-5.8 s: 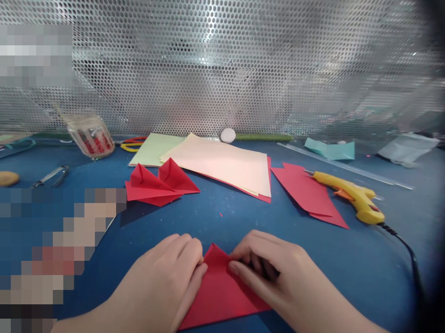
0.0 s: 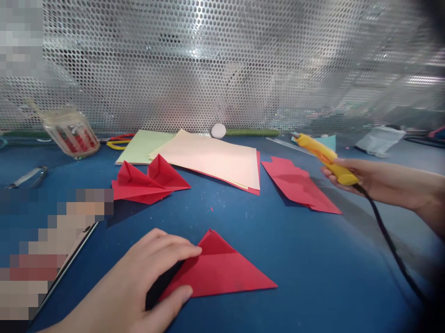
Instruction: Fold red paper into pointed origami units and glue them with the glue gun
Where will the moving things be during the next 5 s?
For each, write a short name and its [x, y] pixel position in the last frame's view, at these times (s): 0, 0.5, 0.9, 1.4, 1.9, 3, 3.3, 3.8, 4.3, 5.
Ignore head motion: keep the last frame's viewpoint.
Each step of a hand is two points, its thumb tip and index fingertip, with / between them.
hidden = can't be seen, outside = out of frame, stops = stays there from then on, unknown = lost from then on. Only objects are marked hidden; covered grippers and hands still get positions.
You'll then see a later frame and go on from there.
red folded origami unit: [217, 269] [217, 270] [213, 268] [211, 267] [210, 268] [214, 266] [214, 266] [214, 266] [214, 266] [208, 267]
yellow glue gun: [326, 169] [320, 157] [299, 233] [282, 259] [280, 262] [305, 273] [306, 272] [307, 252] [302, 255] [283, 267]
left hand: [183, 274]/[195, 252] [176, 271]/[193, 248] [176, 271]/[184, 268] [174, 269]/[187, 283] [173, 269]/[189, 282] [174, 267]/[190, 280] [173, 268]/[188, 282] [173, 268]/[188, 280] [173, 267]/[189, 281] [173, 272]/[189, 283]

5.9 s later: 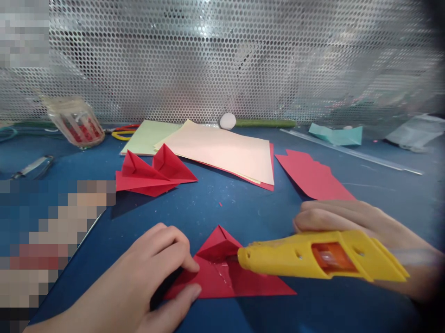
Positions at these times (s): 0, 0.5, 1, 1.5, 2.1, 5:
yellow glue gun: [321, 256] [335, 277] [325, 266] [327, 269] [339, 264] [312, 286]
right hand: [300, 229]/[307, 242] [310, 232]/[303, 251] [294, 233]/[305, 250] [297, 233]/[298, 246] [328, 225]/[304, 237] [303, 239]/[294, 260]

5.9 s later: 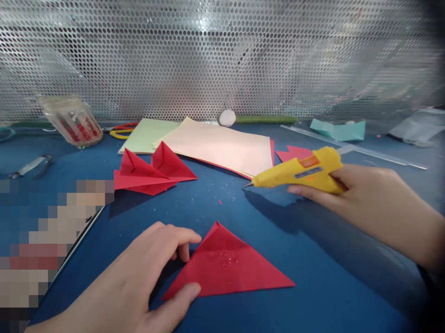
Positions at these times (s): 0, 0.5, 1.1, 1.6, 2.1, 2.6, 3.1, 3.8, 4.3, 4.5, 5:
yellow glue gun: [306, 171] [343, 159] [340, 175] [346, 176] stops
left hand: [178, 265]/[202, 250] [177, 267]/[207, 245] [179, 265]/[210, 248] [177, 265]/[210, 252] [175, 269]/[213, 266] [170, 273]/[219, 286] [178, 275]/[215, 274] [184, 285]/[225, 274] [198, 279]/[231, 294] [208, 287]/[233, 294] [212, 296]/[231, 293]
right hand: [294, 188]/[326, 198] [326, 159]/[356, 184] [306, 169]/[309, 176] [255, 245]/[229, 248] [260, 270]/[230, 270] [253, 268]/[231, 275] [256, 273]/[233, 277] [274, 287]/[226, 279] [262, 291]/[219, 276] [260, 285]/[217, 272] [257, 293]/[216, 268]

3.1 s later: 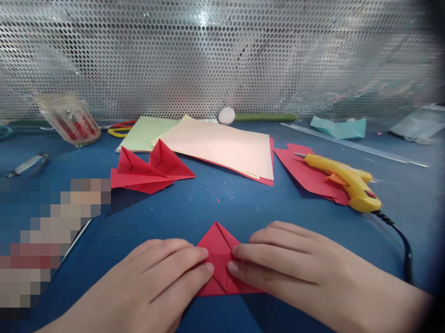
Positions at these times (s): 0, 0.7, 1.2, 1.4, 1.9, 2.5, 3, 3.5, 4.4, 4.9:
red folded origami unit: [220, 265] [219, 263] [219, 263] [219, 262] [218, 263] [219, 264] [222, 265] [223, 265] [184, 206] [178, 209]
stack of peach, yellow and red paper sheets: [224, 146] [224, 146] [224, 146] [224, 146] [224, 146] [224, 146] [224, 146] [224, 146] [224, 146] [210, 133]
left hand: [174, 275]/[211, 274] [180, 284]/[222, 273] [193, 279]/[227, 293] [203, 286]/[229, 293] [207, 296]/[228, 292] [208, 289]/[225, 286] [192, 293]/[207, 280] [190, 293]/[217, 278] [175, 278]/[191, 253] [169, 277]/[198, 262]
right hand: [252, 272]/[229, 276] [269, 287]/[222, 278] [256, 292]/[215, 275] [255, 285]/[214, 271] [252, 293]/[212, 267] [261, 267]/[223, 260] [275, 218]/[243, 224] [333, 172]/[347, 165] [230, 177]/[231, 159] [206, 164]/[204, 149]

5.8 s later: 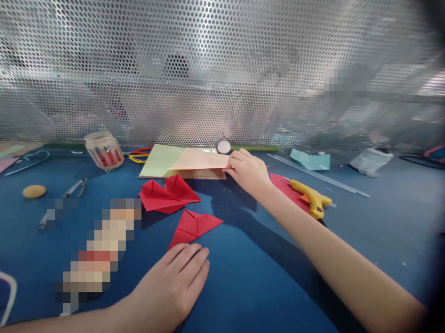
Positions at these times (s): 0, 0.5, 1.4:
red folded origami unit: [193, 226] [193, 226] [181, 217]
stack of peach, yellow and red paper sheets: [212, 160] [213, 155] [214, 145]
left hand: [197, 272]/[210, 264] [200, 275]/[210, 264] [195, 261]/[202, 241]

